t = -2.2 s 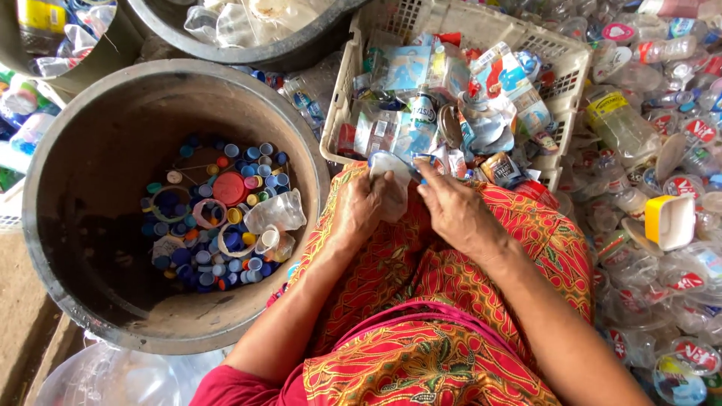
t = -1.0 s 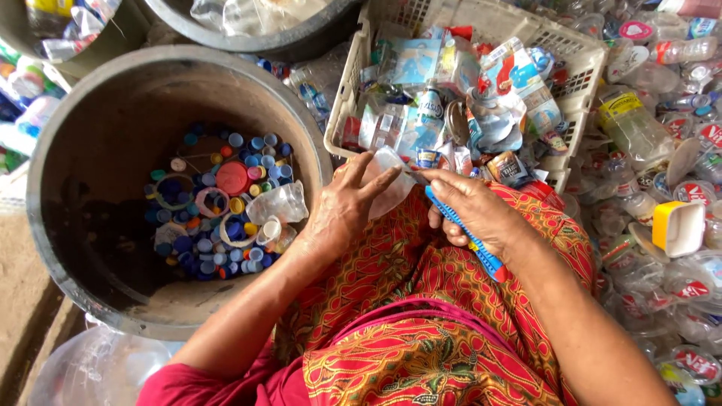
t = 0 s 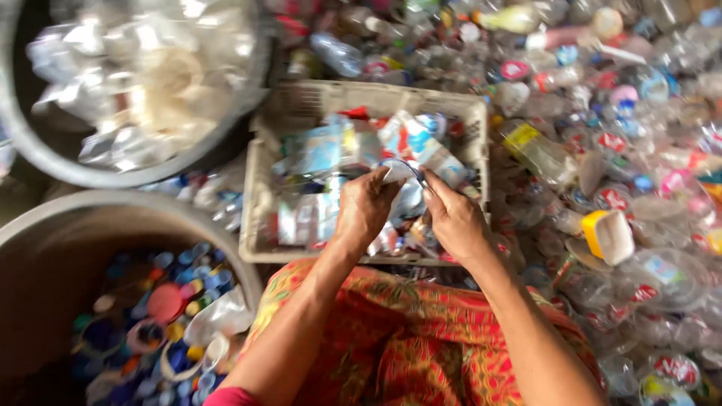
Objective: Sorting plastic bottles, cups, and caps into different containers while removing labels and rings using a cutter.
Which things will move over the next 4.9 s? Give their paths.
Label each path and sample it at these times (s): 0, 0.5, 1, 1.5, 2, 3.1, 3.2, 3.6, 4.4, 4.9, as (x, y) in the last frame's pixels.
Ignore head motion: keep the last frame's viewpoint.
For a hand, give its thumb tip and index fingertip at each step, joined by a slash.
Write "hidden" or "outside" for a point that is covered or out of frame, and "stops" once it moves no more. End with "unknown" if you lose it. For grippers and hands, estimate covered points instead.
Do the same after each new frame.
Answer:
blue utility cutter: (424, 183) (440, 194) (444, 229) (451, 231) (446, 226) (405, 198) (405, 198) (397, 195) (394, 201) (459, 266)
clear plastic cup with blue film lid: (398, 183) (404, 201) (377, 208) (397, 190) (396, 195) (383, 191) stops
left hand: (403, 187)/(396, 189) (409, 206)/(406, 201) (384, 195)/(378, 201) (409, 200)/(401, 174) (407, 214)/(400, 186) (392, 207)/(385, 194) (392, 207)/(385, 194) (392, 203)/(384, 195) (391, 205)/(381, 198) (389, 197)/(384, 194)
right hand: (431, 197)/(422, 173) (446, 198)/(428, 183) (431, 202)/(412, 192) (440, 194)/(422, 183) (437, 190)/(420, 182) (414, 206)/(403, 187) (413, 201)/(402, 187) (412, 205)/(401, 190) (408, 212)/(400, 198) (413, 206)/(403, 194)

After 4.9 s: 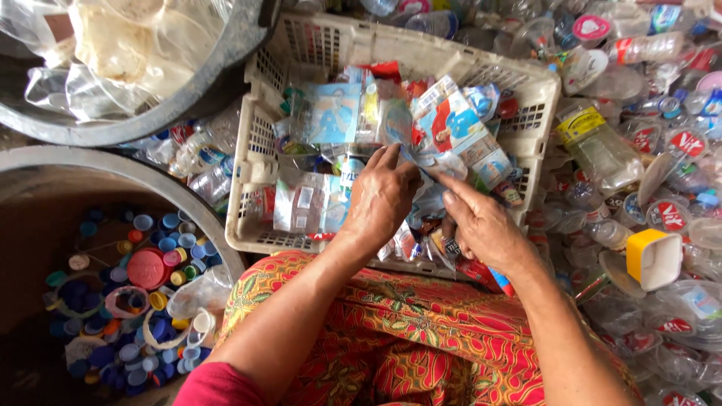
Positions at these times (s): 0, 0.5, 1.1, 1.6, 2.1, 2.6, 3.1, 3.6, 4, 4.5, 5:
blue utility cutter: (496, 276) (486, 274) (484, 279) (477, 270) (427, 180) (463, 274) (435, 181) (424, 185) (430, 176) (347, 195) (171, 382)
clear plastic cup with blue film lid: (415, 175) (415, 175) (422, 181) (412, 172) (409, 173) (412, 165) (417, 166) (408, 168) (412, 176) (331, 195) (152, 389)
left hand: (422, 181)/(416, 177) (419, 185)/(413, 176) (424, 188)/(421, 180) (416, 178)/(411, 176) (417, 192)/(412, 183) (413, 178)/(411, 179) (422, 182)/(416, 181) (412, 174)/(407, 177) (407, 183)/(411, 187) (319, 216)/(325, 204) (147, 404)/(158, 397)
right hand: (452, 198)/(439, 180) (439, 195)/(431, 178) (444, 198)/(435, 186) (439, 194)/(427, 187) (433, 191)/(426, 175) (432, 197)/(426, 175) (433, 188)/(428, 163) (430, 195)/(425, 175) (434, 187)/(426, 161) (356, 208)/(342, 188) (186, 385)/(161, 379)

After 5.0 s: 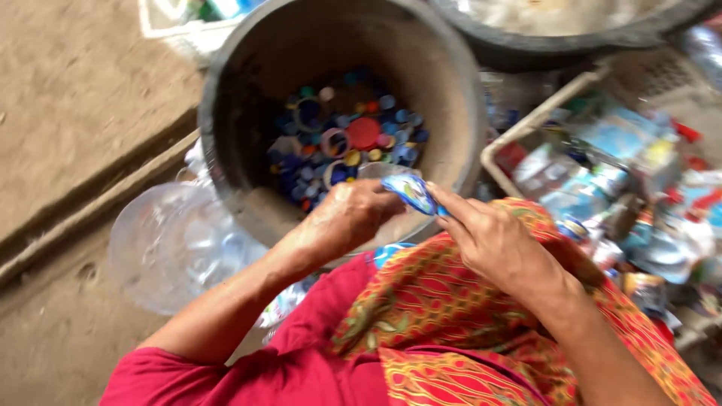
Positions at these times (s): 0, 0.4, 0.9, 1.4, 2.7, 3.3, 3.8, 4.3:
blue utility cutter: (441, 210) (424, 219) (430, 262) (389, 208) (393, 246) (446, 266) (392, 245) (374, 243)
clear plastic cup with blue film lid: (404, 203) (377, 238) (359, 212) (358, 209) (358, 239) (354, 238) (351, 219) (345, 216)
left hand: (396, 209)/(398, 211) (370, 242)/(377, 238) (341, 214)/(348, 207) (369, 227)/(371, 213) (366, 241)/(366, 235) (358, 256)/(347, 241) (363, 249)/(366, 239) (357, 243)/(352, 243)
right hand: (450, 220)/(435, 202) (437, 233)/(410, 204) (397, 214)/(383, 206) (398, 215)/(384, 210) (404, 259)/(384, 219) (402, 235)/(383, 225) (396, 255)/(376, 221) (381, 242)/(369, 212)

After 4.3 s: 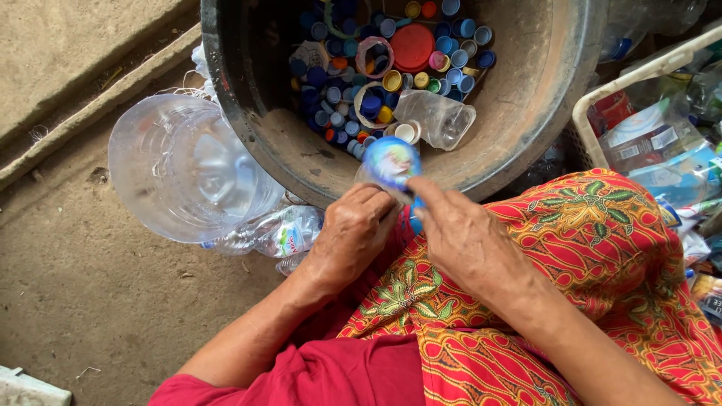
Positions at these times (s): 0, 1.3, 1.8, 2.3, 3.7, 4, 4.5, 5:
blue utility cutter: (417, 214) (535, 210) outside outside outside outside outside outside
clear plastic cup with blue film lid: (386, 178) (478, 167) outside outside hidden hidden hidden hidden
left hand: (397, 212)/(391, 211) (470, 201)/(477, 192) outside outside outside outside (704, 322)/outside outside
right hand: (426, 213)/(415, 176) (491, 228)/(485, 185) outside outside outside outside outside outside

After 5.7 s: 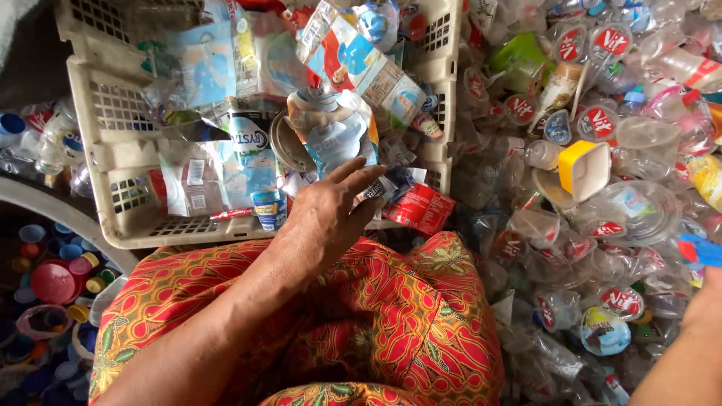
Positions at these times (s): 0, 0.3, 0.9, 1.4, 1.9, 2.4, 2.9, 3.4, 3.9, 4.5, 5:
blue utility cutter: (542, 161) (499, 142) (590, 181) (698, 229) (619, 239) (548, 248) (403, 182) (340, 134) (293, 77) (330, 114) (363, 14)
clear plastic cup with blue-green printed lid: hidden hidden hidden hidden hidden (519, 235) (297, 163) (234, 104) (247, 87) (273, 113) (264, 117)
yellow plastic tub with white inside: (584, 169) (584, 169) (584, 169) (670, 200) (569, 191) stops
left hand: (377, 198)/(382, 167) (368, 208)/(374, 171) (365, 223)/(376, 193) (381, 240)/(389, 215) (372, 229)/(379, 203) (382, 225)/(390, 202) (288, 152)/(289, 94) (192, 69)/(215, 57) (225, 70)/(228, 44) (230, 89)/(237, 69) (230, 100)/(243, 86)

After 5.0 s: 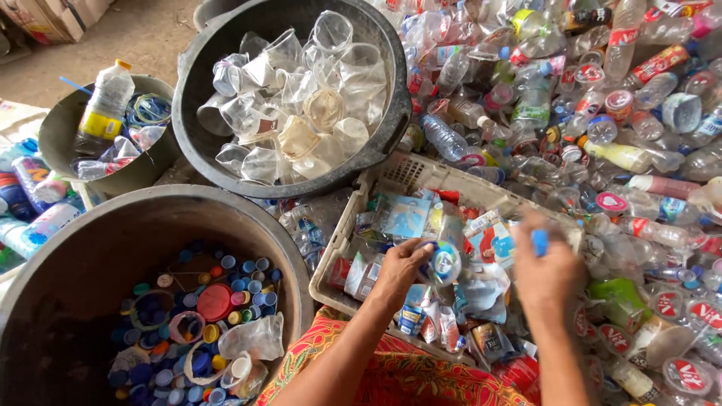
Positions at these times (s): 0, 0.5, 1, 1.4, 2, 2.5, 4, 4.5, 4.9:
blue utility cutter: (539, 241) (525, 248) (511, 254) (500, 259) (470, 255) hidden (493, 268) (498, 270) (462, 295)
clear plastic cup with blue-green printed lid: (442, 263) (436, 248) (438, 248) (459, 258) (453, 256) (457, 259) (468, 276) (458, 262) (450, 263)
left hand: (432, 247)/(434, 242) (426, 236)/(426, 228) (438, 238)/(436, 228) (454, 253)/(448, 239) (456, 231)/(460, 230) (461, 246)/(460, 243) (466, 302)/(465, 242) (454, 282)/(451, 229) (453, 281)/(447, 255)

